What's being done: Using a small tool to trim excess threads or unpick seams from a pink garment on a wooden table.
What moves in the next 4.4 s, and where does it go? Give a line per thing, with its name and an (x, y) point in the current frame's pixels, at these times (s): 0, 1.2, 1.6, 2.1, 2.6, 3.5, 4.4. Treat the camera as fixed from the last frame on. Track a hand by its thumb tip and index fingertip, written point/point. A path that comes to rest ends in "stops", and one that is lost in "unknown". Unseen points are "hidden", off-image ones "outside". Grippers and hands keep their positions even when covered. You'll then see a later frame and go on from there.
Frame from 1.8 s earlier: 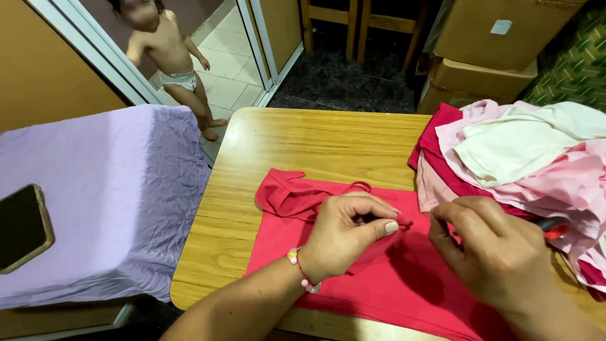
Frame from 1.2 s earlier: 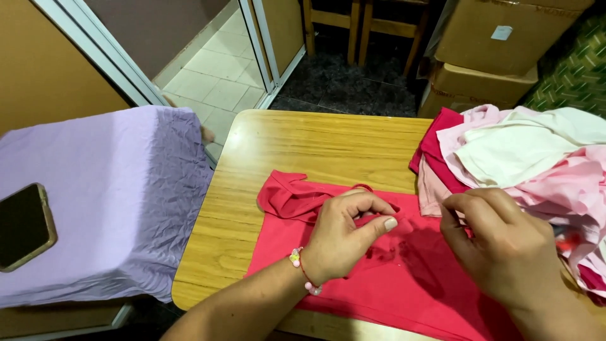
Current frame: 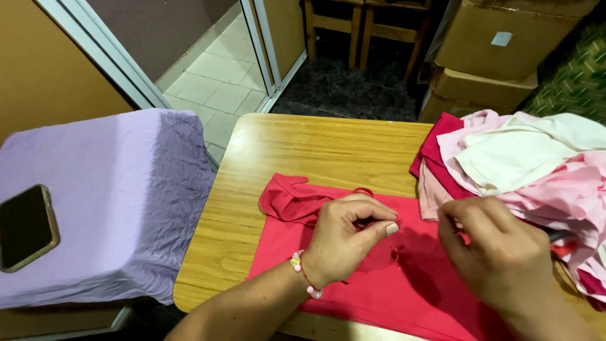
black and red scissors: (556, 239) (531, 269) (529, 267) (527, 260) (535, 251) (540, 244) (544, 240)
left hand: (397, 226)/(397, 223) (399, 228)/(400, 224) (399, 228)/(400, 225) (402, 232)/(403, 226) (398, 227)/(401, 224) (396, 232)/(391, 237) (399, 232)/(400, 227)
right hand: (442, 212)/(446, 209) (414, 236)/(410, 218) (414, 236)/(410, 218) (418, 236)/(413, 218) (419, 236)/(418, 211) (442, 222)/(426, 219) (434, 219)/(430, 219)

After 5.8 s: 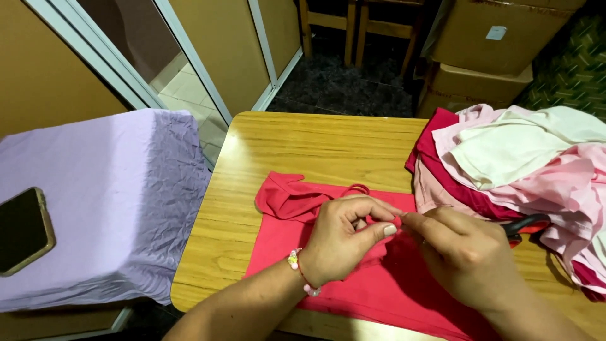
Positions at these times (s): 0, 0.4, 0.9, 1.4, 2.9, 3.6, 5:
black and red scissors: (519, 227) (552, 226) (551, 242) (543, 230) (528, 256) (529, 258) (527, 254)
right hand: (414, 226)/(406, 216) (440, 208)/(436, 208) (424, 220)/(432, 176) (438, 213)/(426, 214) (414, 229)/(410, 215) stops

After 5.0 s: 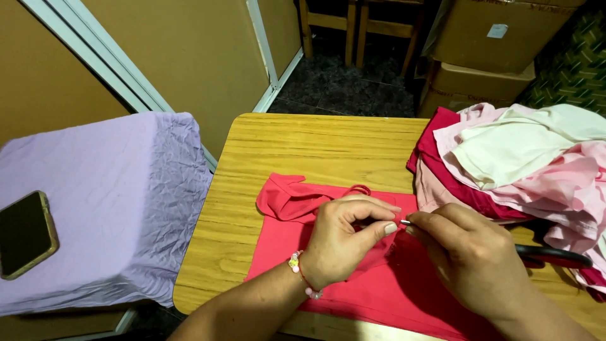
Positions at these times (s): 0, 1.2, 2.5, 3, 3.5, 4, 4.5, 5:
black and red scissors: (530, 254) (538, 249) (568, 232) (526, 240) (532, 251) (536, 254) (528, 259) (528, 259)
right hand: (412, 231)/(412, 219) (424, 224)/(425, 209) (458, 202)/(450, 199) (401, 239)/(409, 216) (422, 225)/(417, 191) (423, 230)/(414, 215) (415, 228)/(413, 218) (414, 228)/(412, 216)

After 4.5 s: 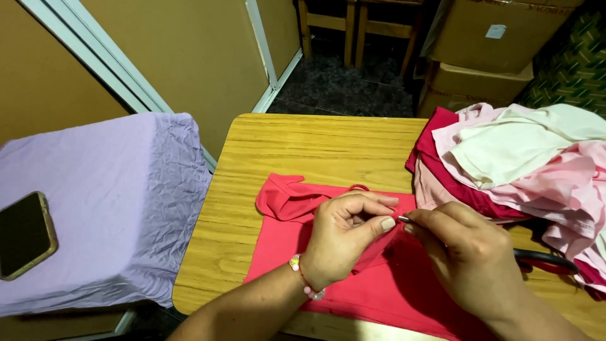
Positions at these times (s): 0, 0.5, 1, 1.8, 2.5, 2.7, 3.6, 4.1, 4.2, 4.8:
black and red scissors: (526, 258) (526, 258) (531, 256) (528, 255) (526, 256) (525, 255) (524, 232) (544, 228) (547, 234) (540, 229)
right hand: (414, 228)/(412, 218) (414, 227)/(411, 216) (418, 225)/(418, 214) (409, 228)/(416, 221) (407, 228)/(415, 221) (408, 227)/(416, 221) (409, 232)/(411, 218) (434, 212)/(429, 210) (435, 213)/(434, 207) (440, 217)/(426, 212)

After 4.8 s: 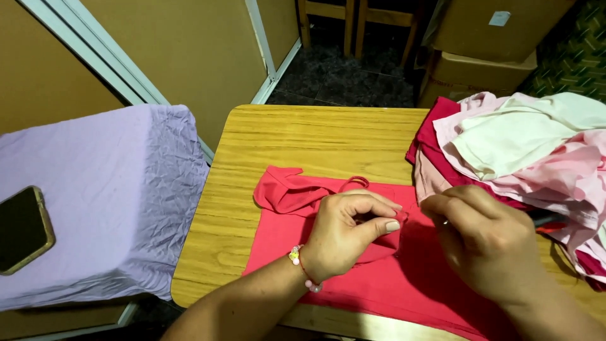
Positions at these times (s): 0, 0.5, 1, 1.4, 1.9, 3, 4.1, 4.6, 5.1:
black and red scissors: (544, 222) (597, 218) (557, 221) (571, 218) (560, 244) (535, 255) (532, 256) (530, 248) (553, 237)
left hand: (399, 224)/(397, 219) (389, 212)/(389, 210) (395, 222)/(390, 225) (390, 215)/(384, 221) (391, 211)/(396, 209) (394, 214)/(399, 212) (393, 216)/(398, 211) (396, 222)/(400, 216) (394, 215)/(396, 210)
right hand: (441, 210)/(427, 204) (490, 180)/(470, 180) (448, 189)/(439, 187) (461, 182)/(449, 184) (443, 210)/(429, 199) (416, 219)/(418, 216) (415, 219)/(417, 215) (418, 223)/(415, 217) (437, 202)/(438, 195)

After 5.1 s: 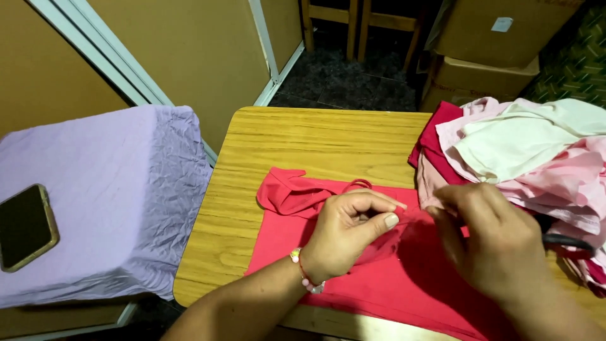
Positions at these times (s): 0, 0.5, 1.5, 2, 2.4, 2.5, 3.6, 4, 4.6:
black and red scissors: (555, 241) (532, 234) (547, 238) (555, 240) (545, 252) (545, 252) (541, 251) stops
right hand: (439, 205)/(440, 198) (404, 240)/(412, 201) (493, 192)/(526, 124) (435, 228)/(426, 210) (424, 224)/(424, 217) (423, 224)/(425, 217) stops

